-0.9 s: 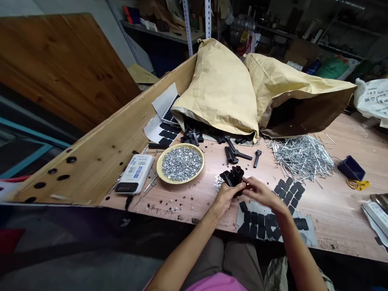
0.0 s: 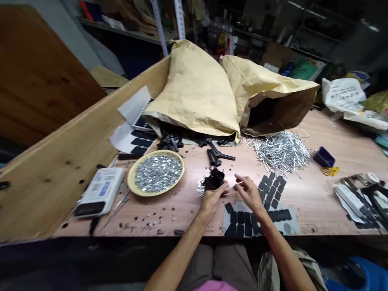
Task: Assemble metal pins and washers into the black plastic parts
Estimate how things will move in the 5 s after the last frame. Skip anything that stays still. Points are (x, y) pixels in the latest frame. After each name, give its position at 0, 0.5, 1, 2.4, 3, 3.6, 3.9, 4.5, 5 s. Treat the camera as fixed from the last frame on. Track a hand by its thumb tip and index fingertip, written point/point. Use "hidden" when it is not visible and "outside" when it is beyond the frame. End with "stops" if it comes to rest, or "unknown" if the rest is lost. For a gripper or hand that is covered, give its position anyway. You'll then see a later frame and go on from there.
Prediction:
bunch of black plastic parts: (213, 179) (227, 182) (235, 187) hidden (241, 184) (251, 189) (243, 185) (240, 179) (246, 179)
metal pin: hidden hidden hidden hidden hidden hidden (284, 164) (271, 168) (258, 179)
left hand: (229, 183)/(226, 182) (242, 189)/(239, 186) (246, 197)/(241, 195) unknown
right hand: (238, 183)/(234, 175) (272, 173)/(268, 173) (270, 178)/(262, 178) (275, 180)/(271, 175) (274, 167)/(271, 169) (266, 183)/(258, 184) (280, 167)/(275, 164) (273, 167)/(270, 168) (261, 181)/(257, 182)

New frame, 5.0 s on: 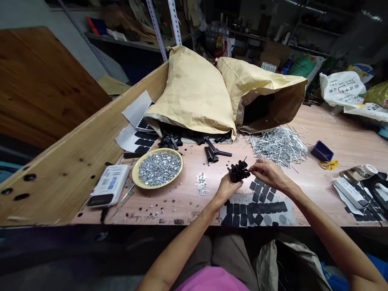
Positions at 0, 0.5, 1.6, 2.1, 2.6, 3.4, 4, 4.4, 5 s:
bunch of black plastic parts: (239, 171) (239, 174) (246, 173) (250, 178) (250, 175) (237, 166) (233, 165) (227, 166) (252, 214)
small bunch of black plastic parts with pins: hidden hidden hidden hidden hidden (252, 173) (248, 170) (268, 177) (291, 221)
left hand: (241, 182)/(241, 181) (251, 185)/(249, 180) (245, 182)/(246, 180) (248, 189)/(251, 185) (262, 187)/(257, 179) (249, 168)/(247, 168) (244, 166)/(241, 169) (249, 173)/(241, 175) (274, 223)/(262, 210)
right hand: (252, 172)/(248, 173) (249, 166)/(245, 156) (262, 157)/(273, 137) (254, 169)/(250, 165) (252, 178)/(245, 176) (243, 171)/(241, 172) (240, 169)/(238, 165) (261, 173)/(257, 170) (286, 211)/(276, 202)

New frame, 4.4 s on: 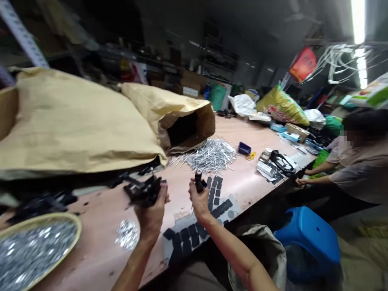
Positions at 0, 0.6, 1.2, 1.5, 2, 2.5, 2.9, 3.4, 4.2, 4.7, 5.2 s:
bunch of black plastic parts: (144, 192) (185, 223) (173, 223) (182, 216) (159, 223) (141, 223) (159, 220) (151, 225) (144, 224) (149, 221) (149, 208)
small bunch of black plastic parts with pins: (199, 183) (222, 206) (216, 210) (207, 210) (198, 215) (212, 211) (219, 208) (216, 207) (208, 200) (191, 199) (177, 188)
left hand: (172, 188)/(169, 194) (205, 217)/(197, 214) (194, 223)/(195, 209) (198, 219)/(197, 210) (172, 219)/(176, 202) (170, 209)/(164, 213) (172, 211)/(160, 214) (172, 214)/(158, 217) (169, 216)/(155, 221) (165, 207)/(167, 214) unknown
right hand: (190, 183)/(190, 182) (214, 202)/(211, 200) (204, 221)/(202, 212) (191, 223)/(196, 225) (182, 219)/(185, 216) (195, 216)/(194, 210) (202, 213)/(203, 207) (200, 211)/(200, 206) (191, 205)/(193, 202) (175, 204)/(180, 207) (160, 192)/(166, 196)

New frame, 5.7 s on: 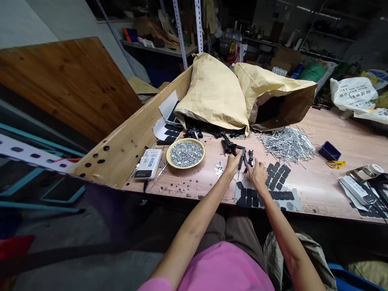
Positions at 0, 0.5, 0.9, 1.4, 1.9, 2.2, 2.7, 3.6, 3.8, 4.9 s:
black plastic part with metal pin: hidden (213, 158) (237, 178) (210, 196) (207, 210) (217, 193) (220, 194) (230, 204) (230, 203) (238, 195)
left hand: (245, 149)/(243, 152) (223, 149)/(227, 157) (250, 189)/(250, 193) (220, 190)/(221, 191) (218, 187)/(220, 185) (226, 187)/(227, 184) (230, 191)/(232, 186) (234, 205)/(238, 203) (233, 204)/(238, 202) (241, 196)/(243, 196)
right hand: (247, 165)/(254, 158) (240, 165)/(239, 161) (255, 188)/(252, 187) (230, 177)/(226, 175) (225, 175)/(223, 176) (226, 178)/(231, 175) (232, 184)/(236, 182) (237, 202)/(234, 204) (237, 202)/(235, 202) (244, 195)/(240, 194)

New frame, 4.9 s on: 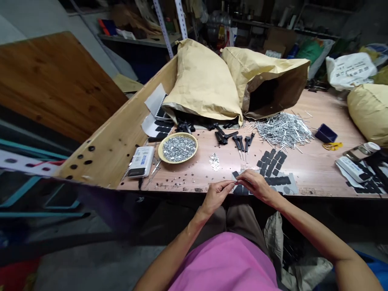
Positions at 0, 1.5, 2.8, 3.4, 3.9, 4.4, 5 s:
black plastic part with metal pin: (233, 183) (235, 170) (238, 164) (229, 176) (237, 168) (236, 177) (242, 177)
left hand: (235, 184)/(238, 184) (239, 169)/(239, 166) (239, 165)/(243, 163) (241, 167)/(241, 166) (241, 171)/(241, 169) unknown
right hand: (238, 182)/(234, 182) (241, 166)/(236, 166) (245, 164)/(239, 159) (238, 164)/(237, 162) (240, 168)/(238, 165) (242, 176)/(241, 177) (245, 175)/(246, 178)

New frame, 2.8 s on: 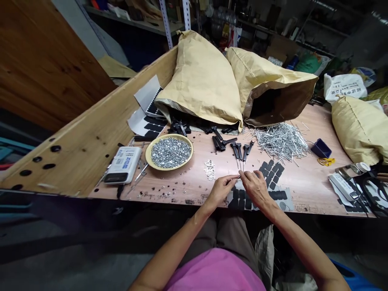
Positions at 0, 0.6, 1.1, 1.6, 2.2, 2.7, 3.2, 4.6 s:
black plastic part with metal pin: (236, 178) (226, 194) (236, 187) (235, 199) (241, 198) (242, 196) (247, 202) (213, 200)
left hand: (237, 181)/(240, 177) (242, 188)/(239, 182) (241, 193)/(239, 187) unknown
right hand: (242, 178)/(237, 172) (237, 180)/(236, 177) (239, 186)/(237, 182) (242, 199)/(241, 199) (247, 200)/(246, 199) (257, 195)/(250, 188) (251, 199)/(256, 205) (272, 181)/(267, 183)

